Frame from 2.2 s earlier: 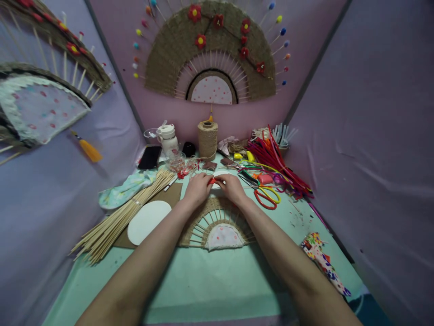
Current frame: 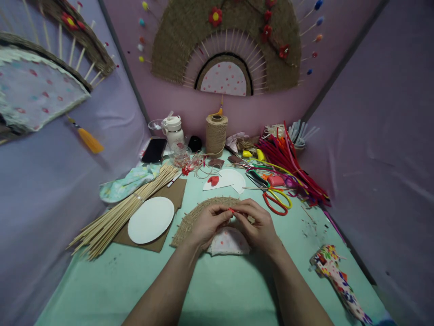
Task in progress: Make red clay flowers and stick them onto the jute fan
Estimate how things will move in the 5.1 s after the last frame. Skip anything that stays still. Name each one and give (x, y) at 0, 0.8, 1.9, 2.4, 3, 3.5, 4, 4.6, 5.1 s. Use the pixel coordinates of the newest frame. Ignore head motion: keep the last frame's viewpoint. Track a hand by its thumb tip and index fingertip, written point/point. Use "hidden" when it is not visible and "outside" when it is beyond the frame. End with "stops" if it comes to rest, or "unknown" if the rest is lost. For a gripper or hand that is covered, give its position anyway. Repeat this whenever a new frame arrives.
small red clay piece: (232, 212) (229, 210) (209, 206) (208, 199) (212, 198) (207, 205) (205, 211) (203, 220) (205, 222)
left hand: (235, 213)/(233, 212) (233, 210)/(229, 211) (208, 194)/(212, 211) (209, 194)/(212, 196) (212, 197)/(214, 194) (203, 192)/(211, 185) (189, 191)/(213, 184) (187, 192)/(214, 184) (185, 194)/(213, 183)
right hand: (236, 212)/(229, 209) (251, 203)/(251, 206) (209, 181)/(219, 182) (214, 179)/(217, 182) (221, 184)/(222, 184) (223, 209)/(219, 207) (194, 256)/(199, 209) (196, 264)/(204, 212) (196, 288)/(204, 220)

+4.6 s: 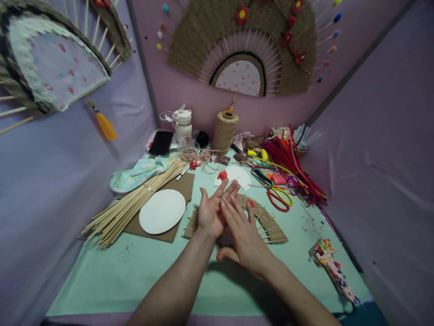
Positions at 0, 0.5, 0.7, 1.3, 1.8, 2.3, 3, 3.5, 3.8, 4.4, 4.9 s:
small red clay piece: (219, 212) (222, 213) (223, 213) (226, 212) (224, 216) (226, 216) (226, 214) (223, 216) (221, 217) (246, 213) (251, 200)
left hand: (203, 184)/(229, 179) (200, 186)/(227, 177) (205, 186)/(231, 180) (205, 187)/(230, 180) (209, 187)/(236, 183) (206, 187)/(232, 181) (205, 187)/(230, 180) (211, 188)/(237, 183) (210, 187)/(236, 183) (224, 186)/(244, 190) (245, 207)/(249, 205)
right hand: (213, 253)/(221, 204) (215, 274)/(223, 211) (215, 279)/(221, 214) (216, 266)/(228, 211) (231, 266)/(237, 207) (225, 270)/(232, 211) (219, 266)/(230, 210) (219, 264)/(228, 210) (240, 238)/(238, 211) (251, 212)/(253, 201) (255, 204)/(257, 191)

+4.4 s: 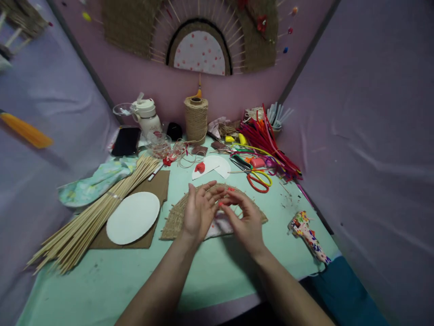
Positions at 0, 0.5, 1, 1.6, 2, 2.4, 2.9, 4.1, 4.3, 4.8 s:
small red clay piece: (220, 205) (229, 190) stops
left hand: (193, 180)/(216, 181) (224, 197)/(228, 194) (227, 200)/(231, 193) (229, 202)/(231, 193) (234, 204)/(232, 187) (237, 205)/(234, 189) (236, 202)/(235, 187) (240, 204)/(235, 187) (238, 200)/(234, 181) (221, 196)/(227, 182)
right hand: (224, 203)/(226, 191) (233, 192)/(234, 179) (235, 192)/(236, 177) (239, 192)/(241, 180) (242, 190)/(243, 180) (241, 191)/(242, 181) (244, 189)/(243, 180) (245, 189)/(245, 180) (247, 188)/(246, 180) (265, 159)/(262, 157)

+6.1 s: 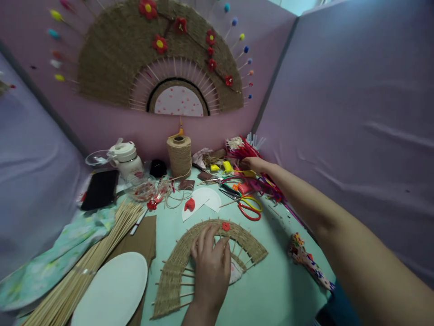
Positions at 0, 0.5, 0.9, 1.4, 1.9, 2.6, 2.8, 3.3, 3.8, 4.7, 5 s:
yellow clay packet: (214, 168) (214, 168) (214, 168) (213, 165) (230, 162) (210, 226) (208, 227) (208, 228) (216, 223) (215, 230) (220, 231)
left hand: (222, 244)/(230, 240) (224, 245)/(230, 240) (224, 246)/(230, 241) (221, 246)/(230, 242) (224, 245)/(231, 239) (215, 237)/(197, 218) (210, 237)/(203, 221) (212, 238)/(216, 224) (219, 241)/(219, 237) (218, 242)/(216, 259) (226, 250)/(219, 226)
right hand: (243, 166)/(242, 162) (243, 167)/(243, 164) (233, 167)/(233, 164) (212, 168)/(211, 163) (231, 163)/(229, 160) (216, 236)/(215, 228) (220, 234)/(218, 221) (223, 234)/(219, 233) (223, 233)/(223, 235) (227, 233)/(229, 239) (231, 230)/(232, 234)

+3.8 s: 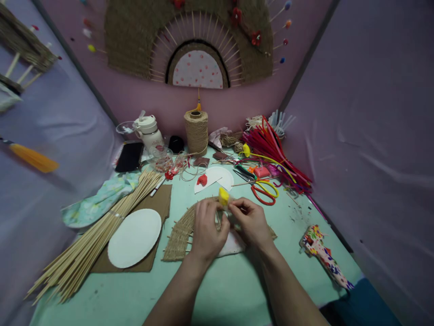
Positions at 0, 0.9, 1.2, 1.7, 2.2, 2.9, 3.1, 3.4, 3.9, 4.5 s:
yellow clay packet: (224, 197) (221, 202) (226, 203) (224, 209) (223, 211) (223, 210) (223, 210) (222, 209) (185, 192) (185, 192)
small yellow clay piece: hidden hidden hidden hidden hidden hidden hidden (233, 208) (232, 202) (215, 209)
left hand: (224, 212)/(224, 209) (223, 212)/(219, 226) (230, 221)/(225, 198) (224, 214)/(228, 198) (224, 213)/(228, 200) (220, 212)/(226, 200) (221, 211)/(227, 201) (218, 210)/(223, 198) (212, 201)/(212, 196) (219, 202)/(218, 212)
right hand: (229, 206)/(229, 208) (232, 206)/(234, 212) (237, 204)/(238, 208) (236, 207)/(229, 206) (231, 210)/(225, 207) (229, 211)/(225, 206) (229, 211)/(226, 210) (233, 208)/(234, 211) (234, 203)/(229, 201) (231, 208)/(226, 198)

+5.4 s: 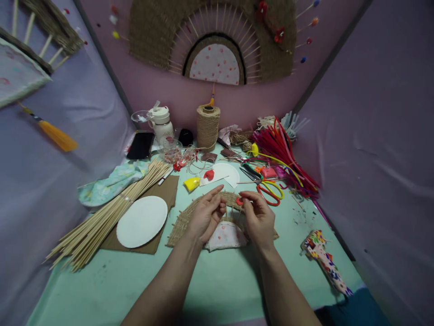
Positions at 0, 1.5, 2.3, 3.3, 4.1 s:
left hand: (223, 197)/(223, 187) (181, 186)/(210, 177) (192, 188)/(214, 181) (183, 187)/(211, 178) (184, 187)/(212, 178)
right hand: (245, 199)/(240, 195) (201, 261)/(201, 207) (214, 252)/(219, 198) (206, 261)/(209, 206) (205, 259)/(208, 204)

